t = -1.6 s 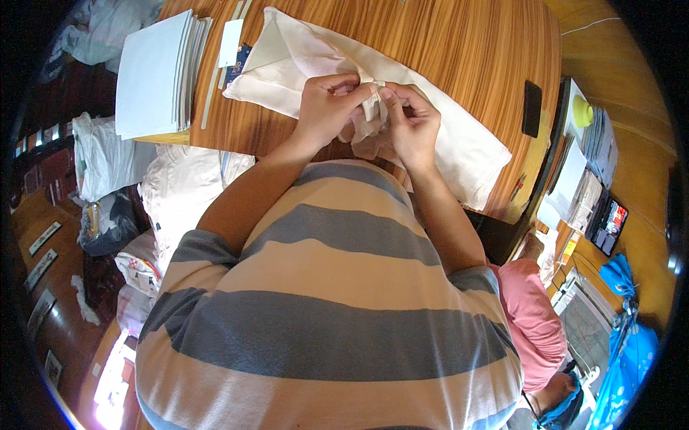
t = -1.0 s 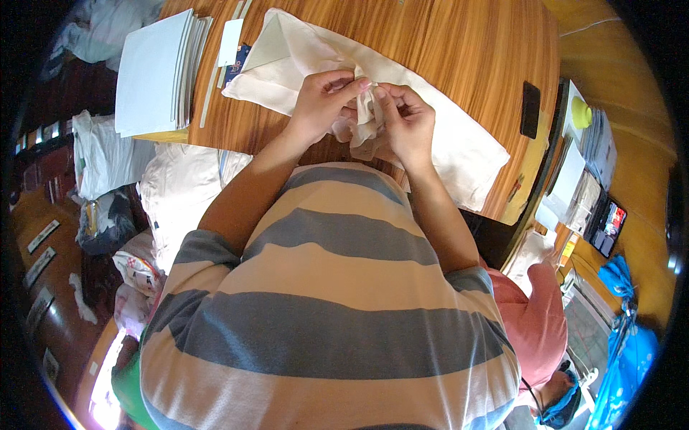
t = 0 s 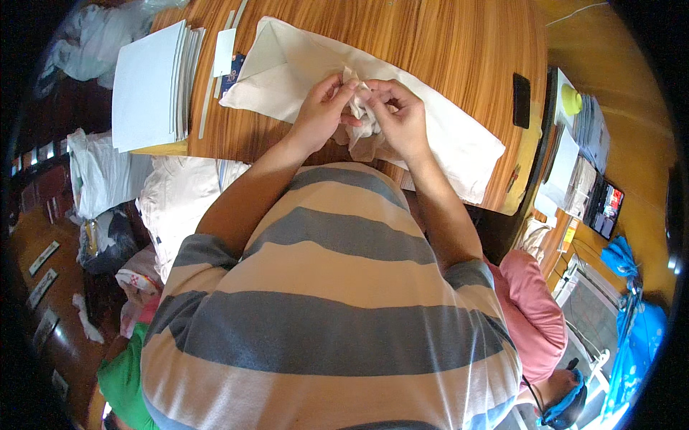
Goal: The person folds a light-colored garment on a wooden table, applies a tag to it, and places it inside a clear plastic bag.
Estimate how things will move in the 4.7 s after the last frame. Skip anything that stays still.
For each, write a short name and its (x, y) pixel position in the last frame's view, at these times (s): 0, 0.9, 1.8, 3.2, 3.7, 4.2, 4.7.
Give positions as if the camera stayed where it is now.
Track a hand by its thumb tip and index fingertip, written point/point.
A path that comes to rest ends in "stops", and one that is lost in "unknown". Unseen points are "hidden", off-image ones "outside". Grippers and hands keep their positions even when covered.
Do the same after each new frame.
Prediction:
cream-colored garment: (363, 105) (365, 103) (355, 106) (372, 108) (382, 109) (388, 113) (386, 115)
left hand: (354, 82)/(363, 85) (352, 81)/(361, 86) (353, 94)/(356, 93) (346, 106)/(373, 68) (304, 100)/(312, 76) (302, 70)/(298, 56) (297, 61)/(293, 48)
right hand: (364, 97)/(364, 91) (368, 92)/(369, 90) (365, 93)/(361, 90) (389, 124)/(393, 121) (435, 114)/(440, 109) (454, 129)/(451, 138) (461, 127)/(461, 145)

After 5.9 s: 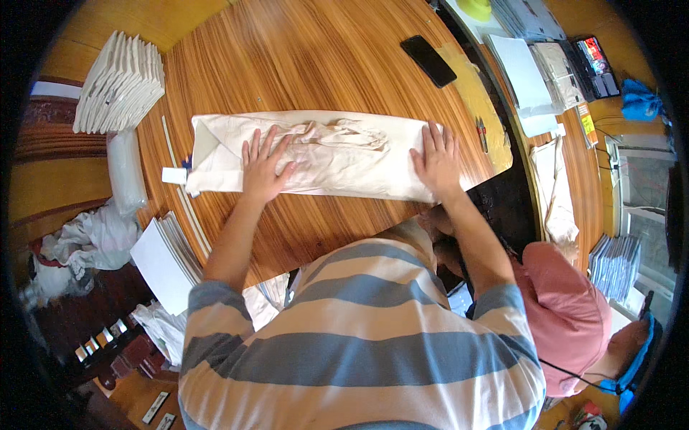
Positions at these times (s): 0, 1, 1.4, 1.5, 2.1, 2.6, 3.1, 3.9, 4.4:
cream-colored garment: (323, 154) (298, 134) (290, 137) (296, 139) (295, 152) (295, 152) (322, 182) (302, 177) (260, 137)
left hand: (295, 165)/(288, 137) (260, 128)/(258, 97) (392, 219)/(391, 184) (392, 219)/(394, 192) (315, 207)/(318, 198) (358, 242)/(350, 187) (351, 242)/(354, 219) (276, 186)/(282, 184) (272, 176)/(266, 166)
right hand: (412, 148)/(425, 127) (394, 165)/(403, 137) (406, 181)/(399, 154) (412, 203)/(395, 175) (362, 159)/(363, 153) (340, 151)/(353, 139) (410, 228)/(380, 208) (316, 152)/(324, 142) (317, 118)/(308, 107)

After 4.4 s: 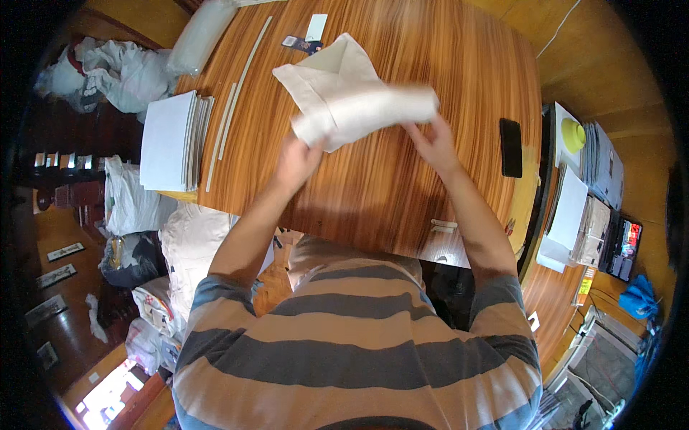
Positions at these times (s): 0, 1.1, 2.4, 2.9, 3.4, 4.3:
cream-colored garment: (347, 99) (373, 146) (370, 162) (369, 161) (400, 154) (419, 176)
left hand: (330, 137)/(332, 125) (354, 174)/(347, 169) (358, 194)/(370, 190) (340, 166)/(330, 156) (423, 156)/(417, 132) (381, 150)/(375, 156)
right hand: (404, 123)/(403, 109) (422, 140)/(426, 139) (414, 204)/(411, 188) (409, 149)/(413, 156) (460, 184)/(473, 180) (427, 210)/(438, 219)

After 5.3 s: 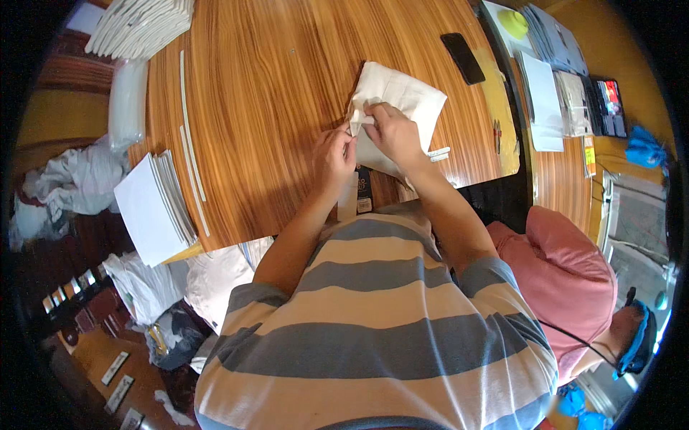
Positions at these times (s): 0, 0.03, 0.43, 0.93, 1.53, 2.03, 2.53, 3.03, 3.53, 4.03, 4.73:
cream-colored garment: (396, 116) (396, 115) (394, 118) (395, 118) (390, 122) (389, 120) (382, 113) (343, 50) (358, 142) (361, 148) (367, 152)
left hand: (353, 140)/(347, 142) (353, 141)/(346, 143) (359, 143)/(351, 133) (364, 140)/(347, 117) (352, 135)/(338, 132) (355, 129)/(340, 135) (348, 111)/(334, 113) (303, 76)/(300, 75) (334, 187)/(322, 180) (326, 193)/(319, 184) (337, 212)/(331, 207)
right hand: (367, 124)/(372, 113) (369, 123)/(373, 112) (383, 111)/(390, 108) (379, 122)/(388, 114) (410, 136)/(421, 127) (417, 126)/(413, 128) (408, 116)/(404, 116) (385, 62)/(382, 65) (402, 168)/(410, 163) (406, 169)/(409, 167) (418, 190)/(420, 185)

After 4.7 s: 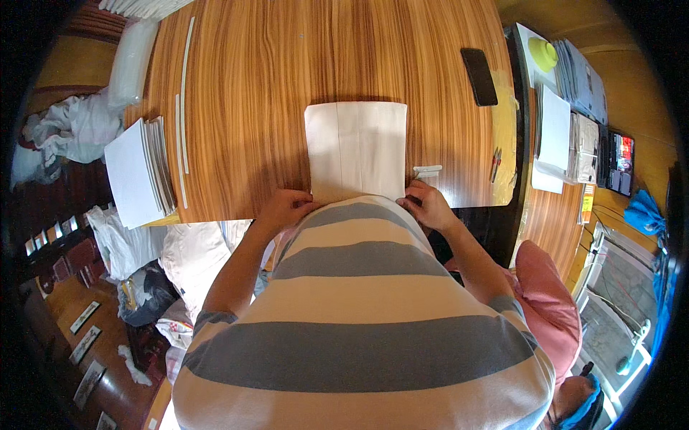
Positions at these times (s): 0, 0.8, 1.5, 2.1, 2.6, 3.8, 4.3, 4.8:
cream-colored garment: (357, 153) (357, 154) (355, 160) (357, 158) (358, 155) (359, 159) (361, 155) (352, 180)
left hand: (314, 207)/(310, 200) (312, 203)/(308, 204) (313, 174)/(298, 150) (316, 194)/(308, 193) (323, 198)/(312, 191) (359, 161)/(358, 118) (337, 198)/(355, 167) (319, 206)/(332, 193)
right hand: (400, 202)/(403, 197) (400, 209)/(406, 207) (386, 167)/(393, 144) (390, 196)/(396, 190) (392, 203)/(399, 192) (379, 172)/(381, 143) (389, 197)/(379, 167) (395, 221)/(394, 204)

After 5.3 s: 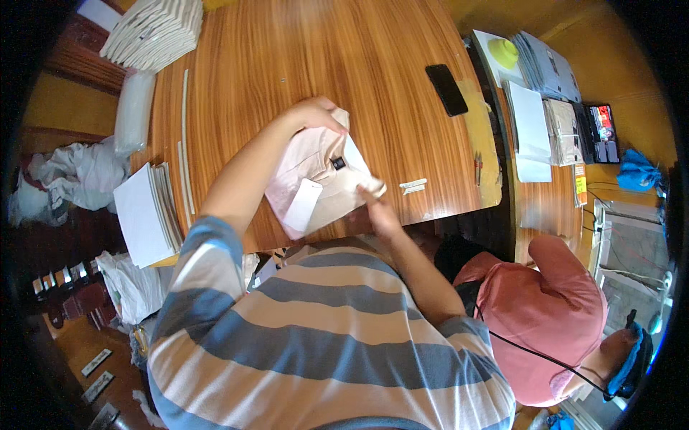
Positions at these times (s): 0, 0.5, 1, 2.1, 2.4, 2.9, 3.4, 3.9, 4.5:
cream-colored garment: (321, 174) (337, 173) (337, 173) (337, 173) (337, 173) (339, 172) (338, 162) stops
blue and white hang tags: (304, 204) (304, 204) (304, 154) (329, 152) (337, 153) (338, 152) (338, 152) (338, 152) (343, 160)
left hand: (344, 136)/(337, 122) (391, 200)/(409, 185) (292, 224)/(282, 216) (322, 164)/(333, 160) (323, 166)/(329, 162) (325, 218)/(317, 219) (328, 211)/(311, 203) (329, 213)/(316, 190) (348, 212)/(318, 174)
right hand: (358, 189)/(349, 202) (379, 238)/(379, 231) (311, 171)/(322, 156) (339, 158)/(336, 146) (333, 156)/(335, 154) (375, 186)/(386, 190) (362, 211)/(373, 203) (356, 203)/(366, 197) (346, 159)/(364, 156)

